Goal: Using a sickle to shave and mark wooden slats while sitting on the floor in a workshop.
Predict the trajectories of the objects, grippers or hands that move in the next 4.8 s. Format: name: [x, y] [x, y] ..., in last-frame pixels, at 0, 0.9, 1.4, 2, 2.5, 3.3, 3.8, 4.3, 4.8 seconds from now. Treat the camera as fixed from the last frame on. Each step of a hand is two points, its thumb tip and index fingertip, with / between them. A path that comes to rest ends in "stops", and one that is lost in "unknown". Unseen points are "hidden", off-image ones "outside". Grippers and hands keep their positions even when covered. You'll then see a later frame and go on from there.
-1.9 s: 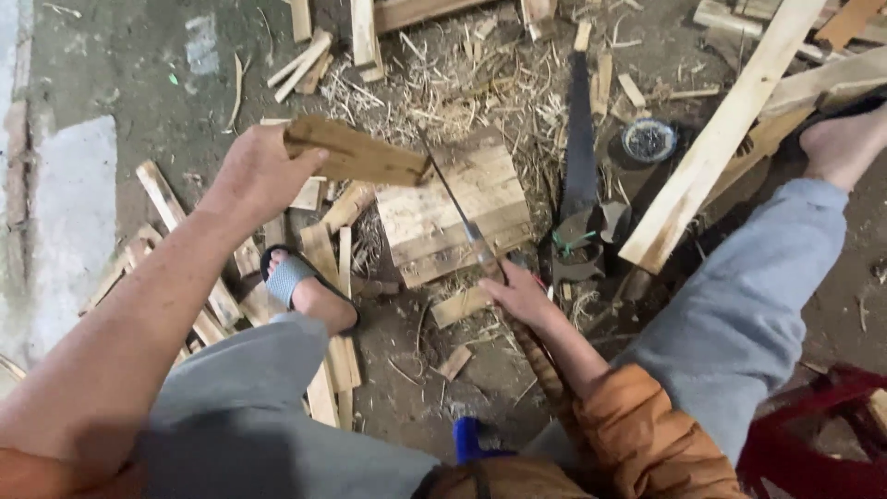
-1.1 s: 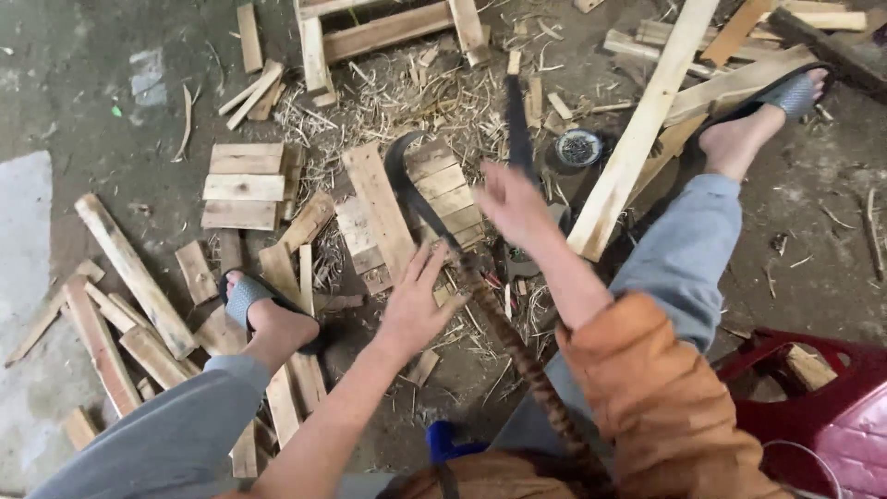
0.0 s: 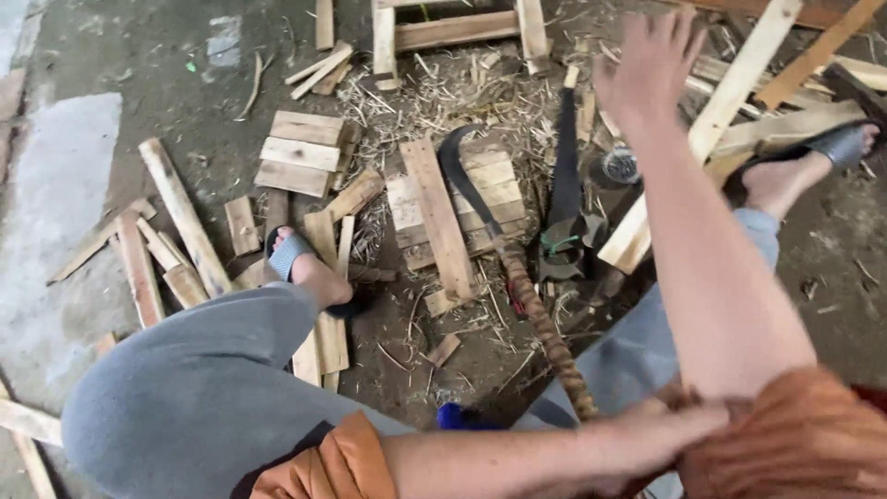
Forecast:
wooden slat: [438, 216] [438, 216] [438, 216] [415, 179] [407, 149] [404, 155] [389, 152] [397, 160] [392, 159]
long-handled sickle: [510, 258] [506, 257] [506, 257] [505, 253] [501, 242] [501, 228] [465, 242] [465, 245] [469, 250]
left hand: [725, 416]/[728, 408] [481, 298]/[462, 253] [468, 297]/[476, 258] [423, 198]/[430, 179] [381, 147]/[392, 142] [358, 154]/[367, 151] [340, 140]/[365, 138] stops
right hand: [599, 66]/[625, 24] [529, 300]/[524, 290] [523, 303]/[519, 294] [512, 297]/[515, 286] [493, 278]/[503, 241] [497, 273]/[492, 262] [473, 313]/[463, 283] [470, 312]/[470, 277] [476, 320]/[478, 283]

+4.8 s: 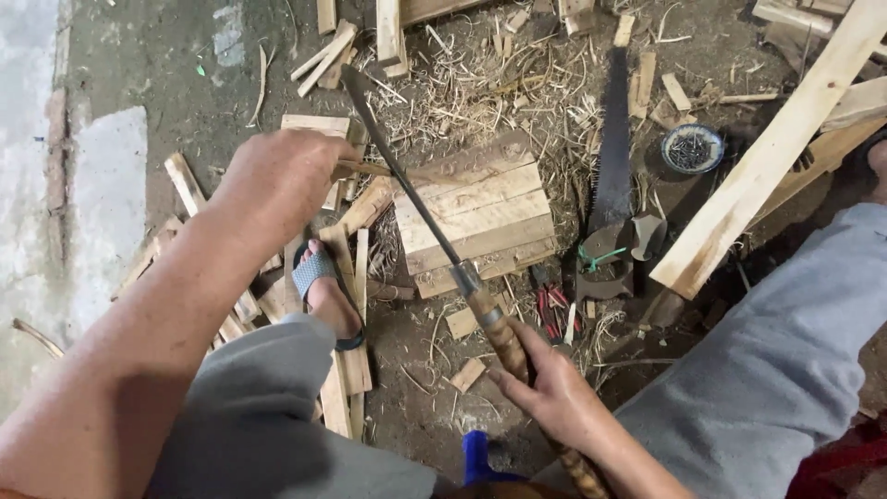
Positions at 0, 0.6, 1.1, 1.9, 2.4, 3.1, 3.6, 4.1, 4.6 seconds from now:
wooden slat: [385, 171] [391, 162] [394, 170] [391, 165] [379, 159] [513, 126] [574, 128] [401, 176] [315, 121]
long-handled sickle: [481, 302] [476, 309] [476, 319] [486, 300] [524, 282] [508, 323] [508, 323] [508, 323] [528, 289]
left hand: [315, 167]/[346, 153] [312, 166]/[316, 175] [325, 175]/[331, 177] [315, 170]/[343, 160] [311, 149]/[334, 162] [422, 179]/[476, 163] [468, 202]/[417, 40] [311, 103]/[311, 120] [246, 93]/[246, 75]
right hand: [497, 373]/[505, 318] [493, 386]/[499, 325] [493, 394]/[497, 332] [498, 378]/[501, 326] [531, 344]/[542, 304] [553, 255]/[514, 227] [548, 285]/[534, 233] [525, 293]/[530, 241] [540, 330]/[543, 285]

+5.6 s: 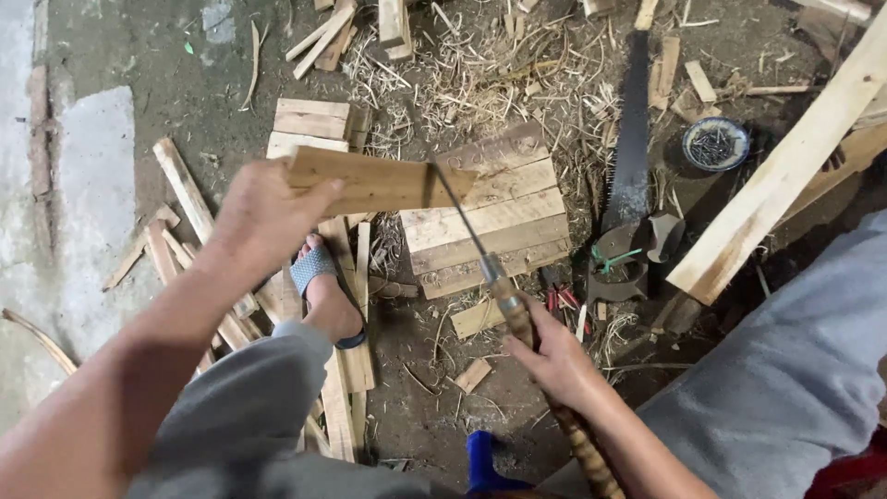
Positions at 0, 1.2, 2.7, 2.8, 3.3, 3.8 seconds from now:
wooden slat: [377, 182] [375, 194] [392, 204] [385, 190] [375, 190] [371, 183]
long-handled sickle: [504, 291] [477, 305] [513, 289] [501, 290] [489, 303] [488, 296]
left hand: [334, 191]/[339, 168] [331, 212]/[332, 195] [351, 215]/[335, 204] [359, 211]/[333, 208] [340, 199]/[331, 196] [334, 195]/[324, 196]
right hand: [504, 345]/[511, 289] [487, 366]/[483, 313] [507, 337]/[509, 300] [496, 352]/[501, 306] [488, 355]/[492, 310] [485, 348]/[490, 312]

